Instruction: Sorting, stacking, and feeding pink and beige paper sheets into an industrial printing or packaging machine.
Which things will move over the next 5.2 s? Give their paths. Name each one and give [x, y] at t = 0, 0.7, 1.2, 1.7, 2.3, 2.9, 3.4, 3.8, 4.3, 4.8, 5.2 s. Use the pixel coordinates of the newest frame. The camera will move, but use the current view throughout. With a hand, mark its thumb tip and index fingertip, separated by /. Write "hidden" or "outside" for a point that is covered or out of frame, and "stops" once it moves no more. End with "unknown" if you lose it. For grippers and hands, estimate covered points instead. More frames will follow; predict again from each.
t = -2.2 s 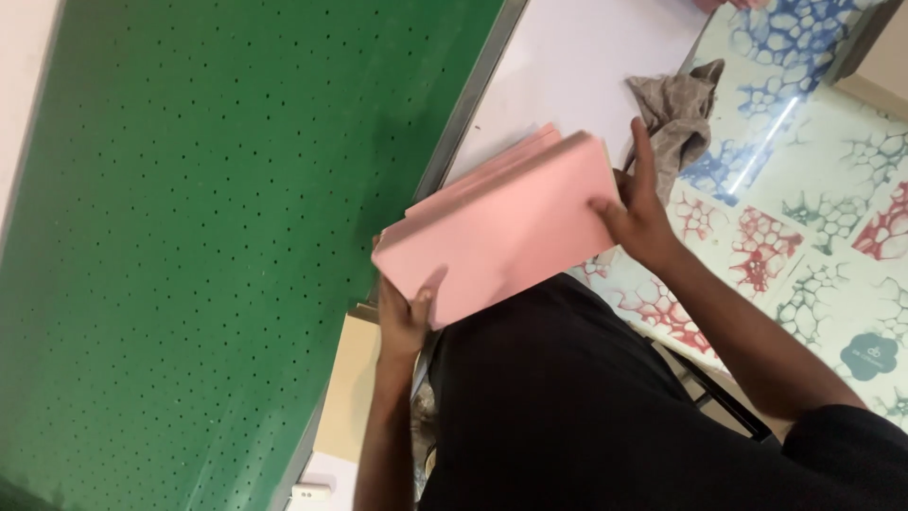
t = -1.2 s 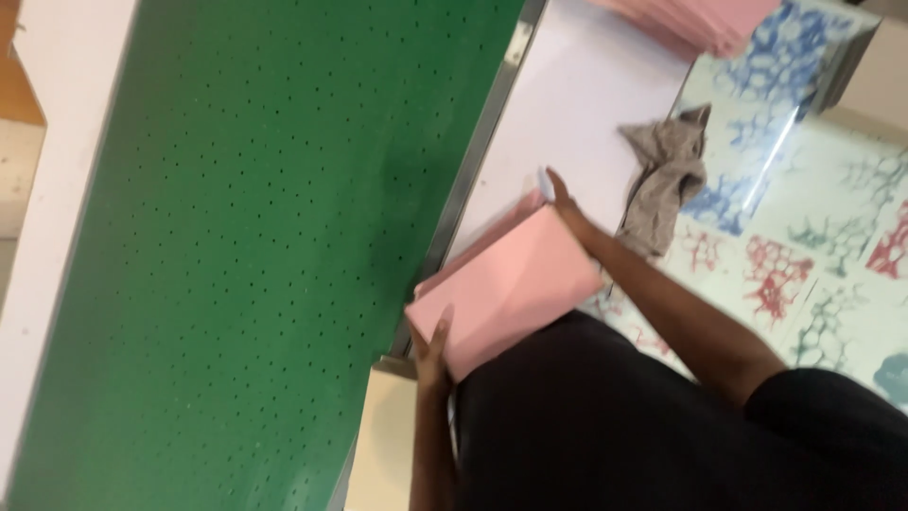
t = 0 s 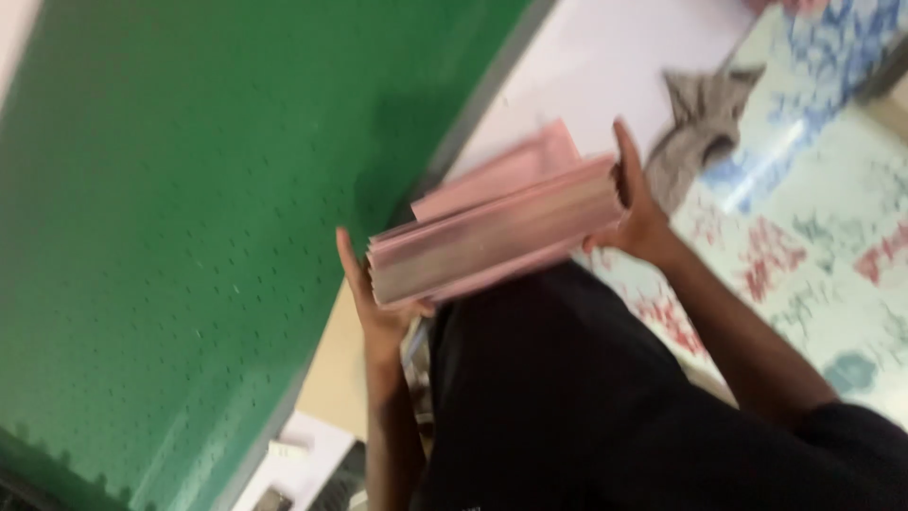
stack of pink sheets: [497, 234] [487, 228] [496, 227] [499, 235] [496, 236] [502, 245] [489, 249] [499, 236] [468, 280] [508, 256] [486, 277]
left hand: [431, 300]/[338, 232] [389, 236]/[369, 200] [365, 239]/[388, 195] [456, 304]/[387, 227] [428, 261]/[386, 224] [440, 277]/[385, 277] [438, 271]/[390, 256] [436, 271]/[377, 259] [528, 256]/[501, 218] [454, 306]/[399, 283] [488, 274]/[442, 258]
right hand: [578, 248]/[617, 121] [565, 246]/[576, 154] [567, 251]/[598, 136] [563, 255]/[614, 141] [574, 202]/[626, 132] [560, 180]/[598, 131] [532, 215]/[552, 160] [456, 272]/[455, 212] [510, 208]/[520, 158] [460, 321]/[434, 284] [528, 220]/[538, 166]

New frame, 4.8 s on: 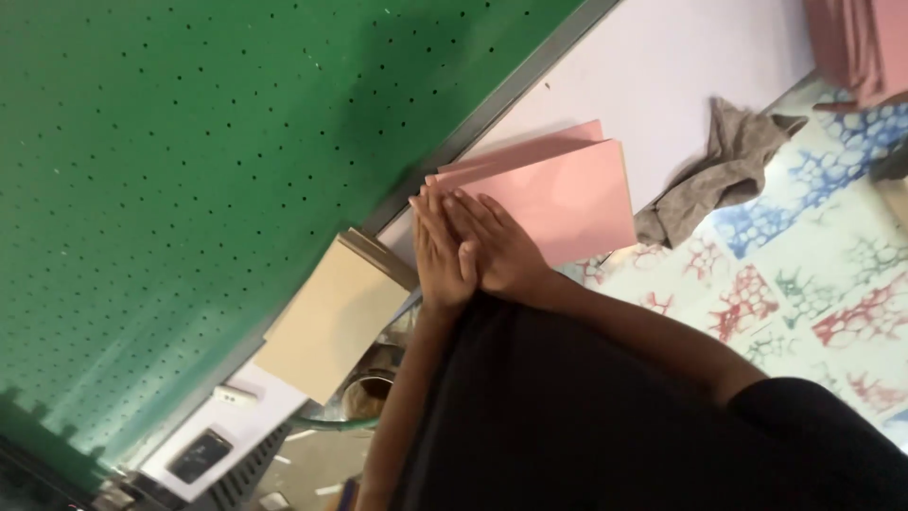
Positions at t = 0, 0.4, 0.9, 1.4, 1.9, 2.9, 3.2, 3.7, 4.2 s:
stack of pink sheets: [539, 210] [504, 227] [516, 219] [495, 231] [521, 233] [518, 242] [500, 216] [517, 218] [498, 219]
left hand: [470, 243]/[419, 202] [506, 224]/[465, 192] [461, 212]/[423, 179] [477, 209]/[441, 174] [462, 201]/[419, 170] [469, 217]/[434, 189] [511, 250]/[493, 201] [433, 232]/[399, 199] [429, 238]/[400, 205]
right hand: [463, 263]/[450, 217] [564, 182]/[598, 128] [545, 185]/[562, 135] [542, 156]/[565, 103] [564, 161]/[588, 120] [565, 216]/[606, 169] [544, 204]/[587, 159] [436, 251]/[438, 203] [562, 198]/[633, 150]

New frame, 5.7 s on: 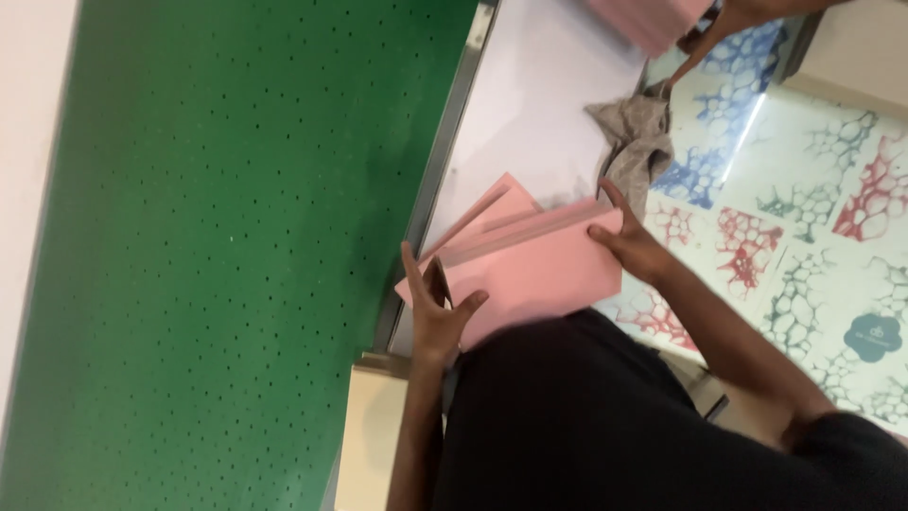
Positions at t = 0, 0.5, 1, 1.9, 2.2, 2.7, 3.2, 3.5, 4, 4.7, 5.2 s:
stack of pink sheets: [528, 273] [591, 161] outside stops
stack of pink sheets: [475, 227] [475, 227] [474, 284] [430, 277] [442, 281] [432, 282] [446, 295] [445, 297] [435, 291] [447, 273] [427, 267]
left hand: [486, 295]/[401, 245] [548, 123]/[508, 71] [424, 300]/[390, 305] [355, 306]/[357, 281] [364, 307]/[365, 284] [330, 332]/[357, 287] [431, 348]/[353, 309] [422, 341]/[352, 314] [428, 339]/[343, 314] [412, 300]/[353, 316] [399, 295]/[364, 282]
right hand: [589, 240]/[609, 185] [649, 158]/[709, 148] [496, 246]/[518, 192] [504, 203]/[498, 166] [497, 203]/[501, 170] [498, 200]/[486, 180] [511, 281]/[495, 189] [508, 286]/[490, 196] [505, 267]/[484, 187] [491, 214]/[520, 156] [438, 257]/[436, 219]

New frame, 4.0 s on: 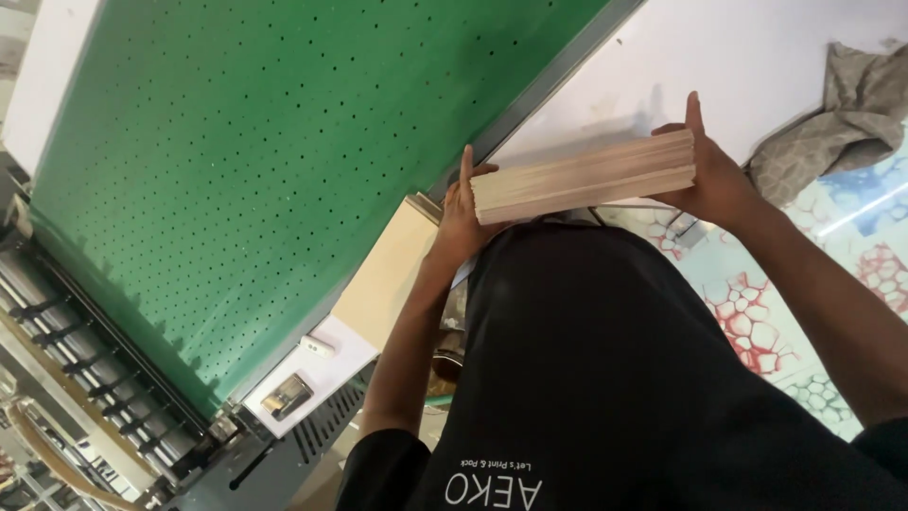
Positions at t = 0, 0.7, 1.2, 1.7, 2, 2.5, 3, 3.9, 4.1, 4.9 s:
stack of pink sheets: [583, 176] [592, 166] [590, 147] [565, 160] [553, 160] [598, 134] [669, 156] [582, 171] [575, 159] [613, 142]
left hand: [518, 221]/[462, 147] [528, 175]/[454, 158] [522, 162]/[498, 127] [525, 177]/[478, 142] [525, 173]/[483, 144] [589, 166]/[561, 122] [616, 170]/[572, 124] [545, 177]/[481, 154] [532, 180]/[470, 156] [539, 184]/[480, 120]
right hand: [642, 197]/[701, 95] [663, 135]/[738, 88] [584, 146]/[613, 104] [550, 157]/[577, 102] [592, 134]/[620, 85] [655, 124]/[699, 75] [666, 144]/[732, 86] [634, 107]/[700, 63] [649, 65]/[701, 51] [680, 172]/[779, 53]

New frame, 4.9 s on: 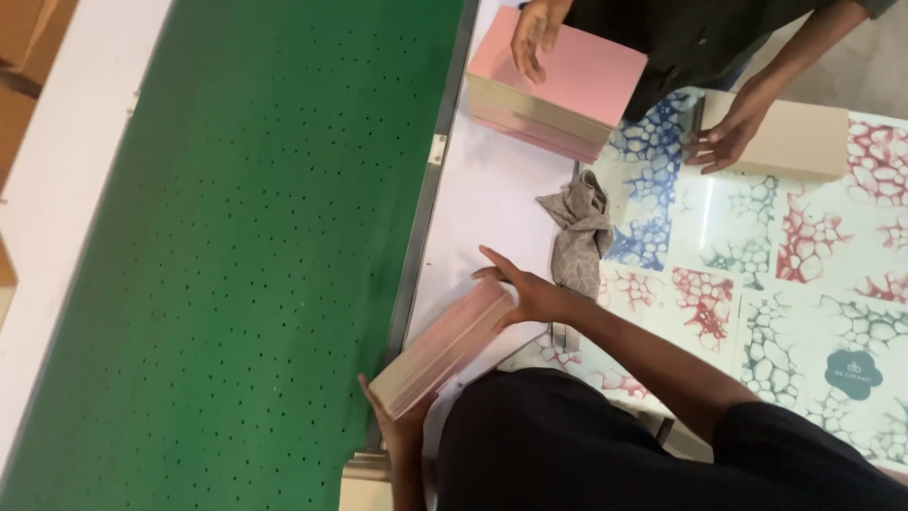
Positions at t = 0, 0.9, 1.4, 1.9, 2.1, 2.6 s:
stack of pink sheets: [443, 348] [464, 346] [502, 311] [581, 44] [575, 35] [537, 55]
left hand: [430, 399]/[356, 386] [435, 393]/[419, 370] [457, 371]/[432, 348] [477, 36]/[480, 56] [485, 152]/[461, 128] [339, 480]/[302, 492]
right hand: [498, 334]/[486, 250] [517, 333]/[504, 268] [552, 299]/[563, 231] [651, 73]/[675, 73] [632, 54]/[667, 68] [490, 176]/[504, 146]

